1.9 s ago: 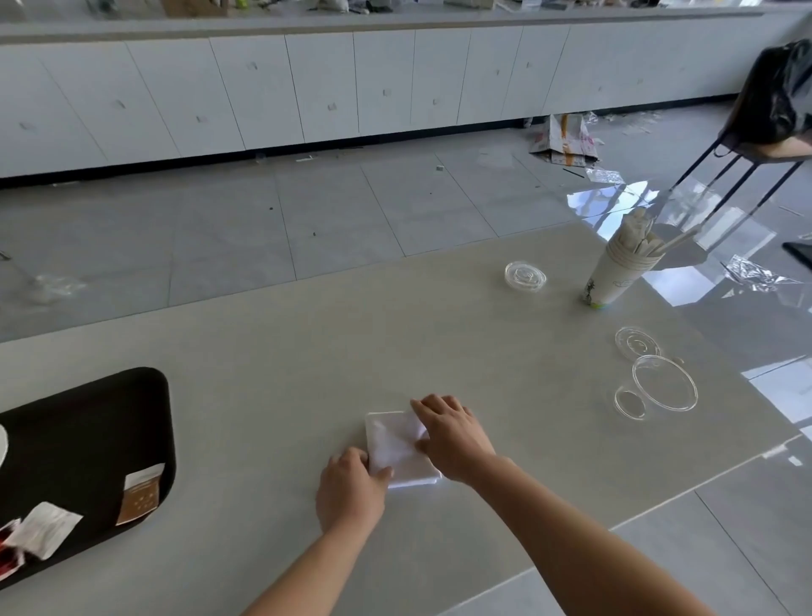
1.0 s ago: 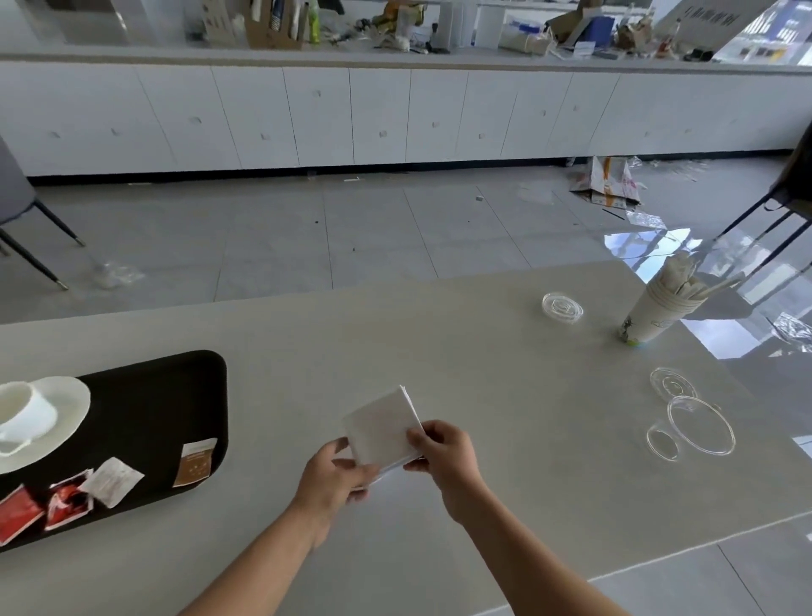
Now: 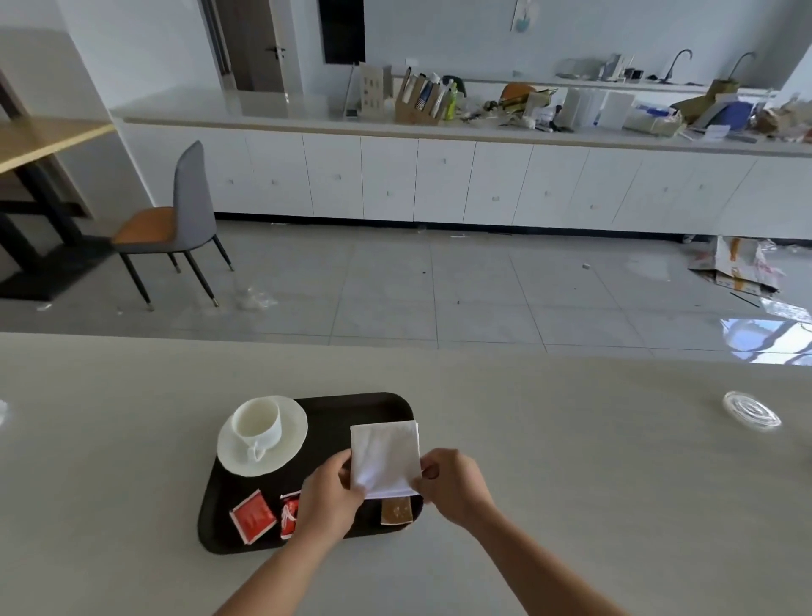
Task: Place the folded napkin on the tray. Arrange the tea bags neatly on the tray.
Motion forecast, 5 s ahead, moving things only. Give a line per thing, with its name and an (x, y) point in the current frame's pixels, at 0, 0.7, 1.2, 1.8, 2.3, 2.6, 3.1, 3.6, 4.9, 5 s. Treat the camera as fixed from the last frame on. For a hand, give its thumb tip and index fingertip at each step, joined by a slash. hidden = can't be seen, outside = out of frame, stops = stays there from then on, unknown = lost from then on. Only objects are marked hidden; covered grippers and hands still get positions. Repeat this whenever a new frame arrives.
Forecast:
folded white napkin: (386, 458) (371, 424) stops
brown and white tea bag: (333, 505) (333, 505) (333, 505) (333, 505) (333, 505) (333, 505) (333, 505) (333, 505) (347, 491) (353, 483)
left hand: (366, 484)/(361, 453) (348, 440)/(348, 424) (355, 454)/(354, 424) (364, 449)/(362, 428) (365, 447)/(359, 413) (356, 466)/(362, 442) (352, 457)/(356, 432) (297, 495)/(302, 467) (280, 533)/(264, 507) (279, 535)/(265, 507)
right hand: (418, 482)/(417, 480) (397, 439)/(397, 441) (393, 438)/(398, 411) (378, 446)/(383, 399) (375, 444)/(389, 401) (388, 444)/(390, 412) (385, 446)/(390, 411) (391, 474)/(387, 455) (362, 496)/(358, 494) (366, 486)/(357, 482)

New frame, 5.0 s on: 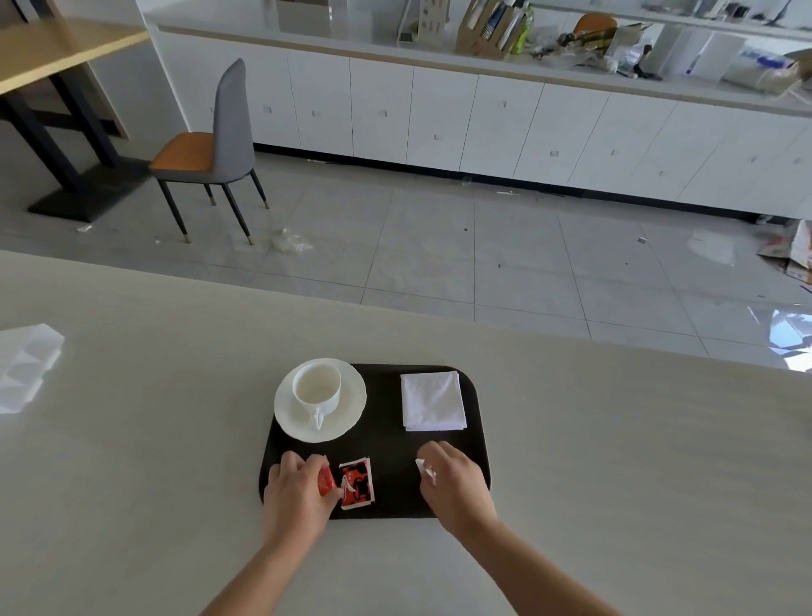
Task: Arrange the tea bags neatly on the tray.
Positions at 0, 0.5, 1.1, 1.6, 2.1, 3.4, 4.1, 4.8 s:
red and black tea bag: (325, 479) (314, 480) (300, 482) (358, 481) (361, 478) (405, 481) stops
brown and white tea bag: (425, 470) (445, 479) (446, 467) (446, 467) (446, 467) (446, 467) (442, 474) (469, 477)
left hand: (340, 505)/(325, 475) (339, 495)/(330, 471) (285, 485)/(287, 456) (349, 486)/(350, 471) (351, 471)/(344, 453) (394, 476)/(389, 460) (396, 478)/(391, 462) (453, 516)/(471, 469)
right hand: (433, 471)/(424, 465) (469, 471)/(453, 463) (400, 474)/(388, 471) (394, 478)/(384, 471) (378, 471)/(370, 458) (428, 486)/(412, 480) (448, 473)/(438, 466) (477, 486)/(470, 480)

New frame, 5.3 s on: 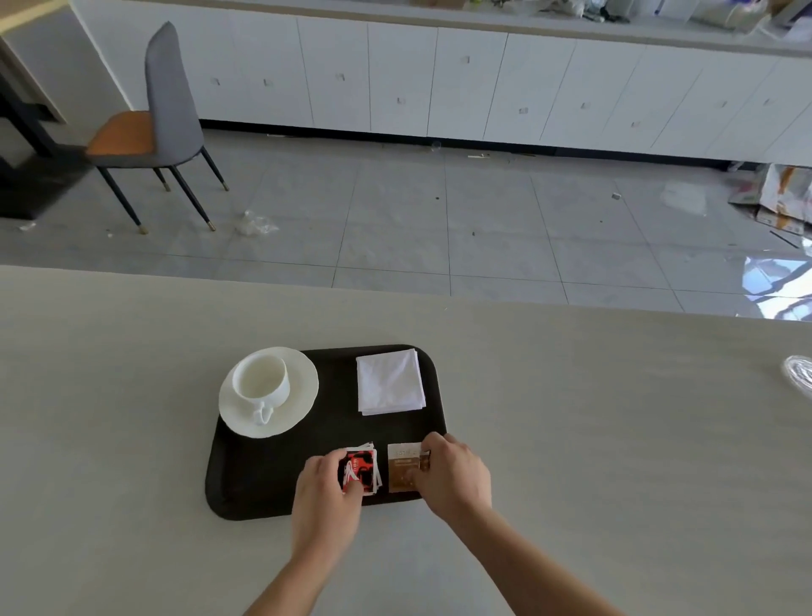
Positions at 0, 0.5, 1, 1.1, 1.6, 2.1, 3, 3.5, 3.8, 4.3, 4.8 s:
left hand: (355, 480)/(348, 450) (354, 467)/(344, 443) (357, 474)/(345, 443) (357, 472)/(346, 442) (368, 455)/(356, 439) (359, 460)/(346, 445) (363, 460)/(349, 441) (364, 462)/(350, 441) (360, 462)/(349, 441) stops
right hand: (417, 467)/(424, 453) (419, 455)/(420, 447) (412, 458)/(408, 445) (409, 458)/(408, 435) (405, 456)/(406, 443) (376, 454)/(369, 441) (414, 452)/(419, 442) (410, 460)/(413, 439) (409, 457)/(414, 450) (417, 452)/(416, 442) (417, 453)/(414, 450)

